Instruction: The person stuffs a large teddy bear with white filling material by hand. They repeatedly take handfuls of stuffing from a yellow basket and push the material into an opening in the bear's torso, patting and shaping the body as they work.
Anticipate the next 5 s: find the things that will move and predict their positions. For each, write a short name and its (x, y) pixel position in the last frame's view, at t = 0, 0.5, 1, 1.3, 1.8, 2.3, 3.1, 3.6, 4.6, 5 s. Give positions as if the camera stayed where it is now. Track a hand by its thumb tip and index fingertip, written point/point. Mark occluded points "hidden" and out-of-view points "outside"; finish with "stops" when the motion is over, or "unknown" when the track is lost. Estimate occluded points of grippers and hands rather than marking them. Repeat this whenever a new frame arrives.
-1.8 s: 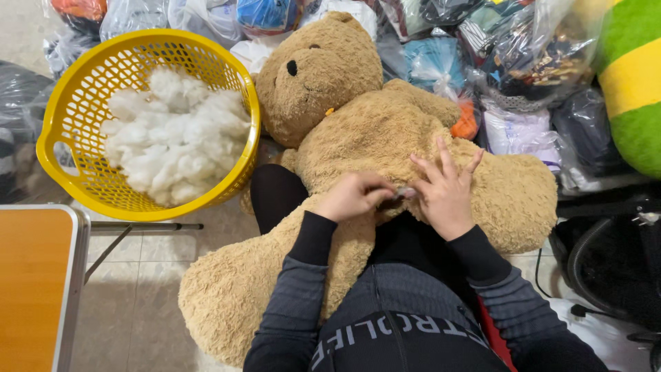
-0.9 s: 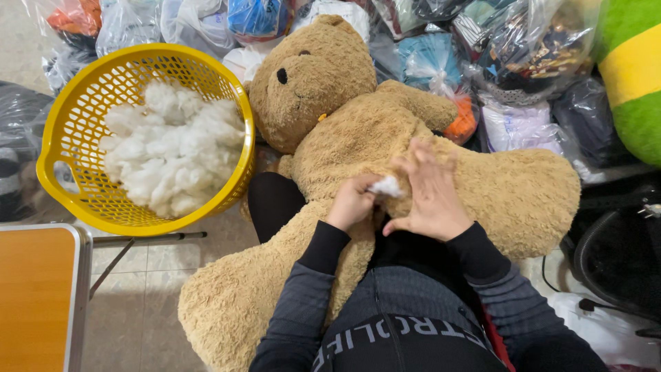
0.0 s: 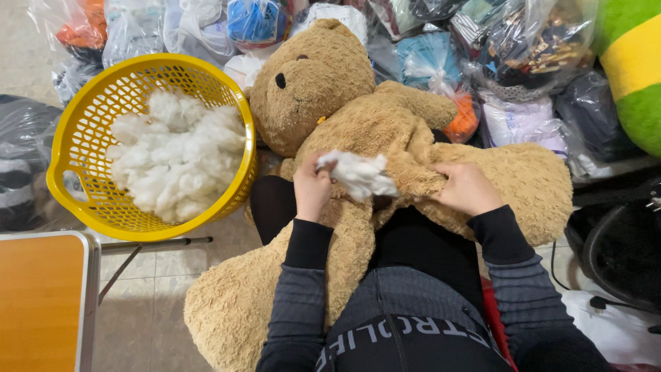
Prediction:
large tan teddy bear: (372, 145) (366, 142) (370, 139) (373, 138) (378, 138) (368, 154) (368, 154) (346, 152) (380, 150) (380, 151)
clump of white stuffing: (358, 174) (370, 176) (365, 163) (353, 155) (338, 149) (357, 152) hidden hidden hidden hidden
left hand: (326, 168)/(333, 154) (359, 163)/(351, 153) (373, 186)/(346, 138) (354, 175)/(326, 141) (344, 168)/(302, 146) (358, 170)/(336, 145) (222, 167)/(182, 198) (339, 163)/(336, 151) (413, 198)/(420, 177) (412, 202)/(418, 188)
right hand: (416, 198)/(426, 168) (380, 206)/(390, 170) (396, 172)/(385, 161) (393, 165)/(380, 161) (378, 161)/(378, 152) (378, 173)/(370, 141) (343, 194)/(337, 162) (369, 171)/(367, 162) (426, 158)/(431, 156) (427, 163)/(431, 159)

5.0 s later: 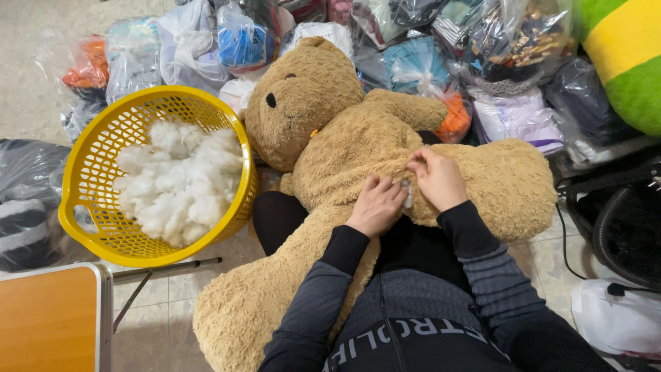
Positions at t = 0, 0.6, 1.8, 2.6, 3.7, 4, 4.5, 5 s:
clump of white stuffing: (406, 193) (388, 189) (368, 179) (373, 185) (349, 174) (339, 171) (273, 166) hidden
left hand: (400, 205)/(405, 190) (373, 197)/(368, 197) (359, 186)/(358, 162) (354, 188)/(358, 166) (347, 176)/(332, 150) (365, 190)/(317, 154) (282, 179)/(258, 157) (190, 195)/(158, 242)
right hand: (410, 164)/(414, 160) (416, 162)/(418, 158) (393, 180)/(385, 176) (395, 205)/(393, 171) (364, 164)/(362, 161) (340, 170)/(349, 164) (382, 176)/(384, 167) (346, 213)/(344, 200)

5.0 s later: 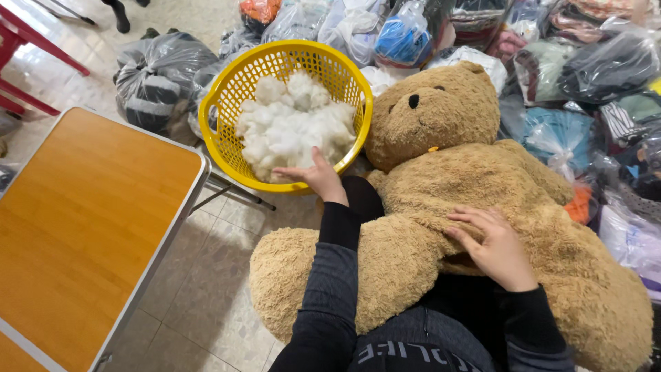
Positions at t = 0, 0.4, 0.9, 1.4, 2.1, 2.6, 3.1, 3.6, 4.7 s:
large tan teddy bear: (470, 198) (470, 198) (483, 194) (481, 190) (478, 184) (471, 182) (459, 161) (467, 167) (464, 168)
left hand: (312, 145)/(269, 170) (436, 170)/(419, 137) (504, 248)/(512, 245) (507, 229)/(517, 226) (469, 210)/(482, 206) (476, 205)/(486, 202) (413, 188)/(428, 178) (476, 188)/(488, 187) (502, 198)/(512, 187)
right hand: (452, 230)/(453, 217) (474, 230)/(478, 220) (521, 248)/(542, 230) (535, 230)/(543, 235) (502, 211)/(518, 198) (486, 241)/(503, 222) (463, 212)/(453, 197) (503, 226)/(552, 210) (522, 245)/(507, 226)

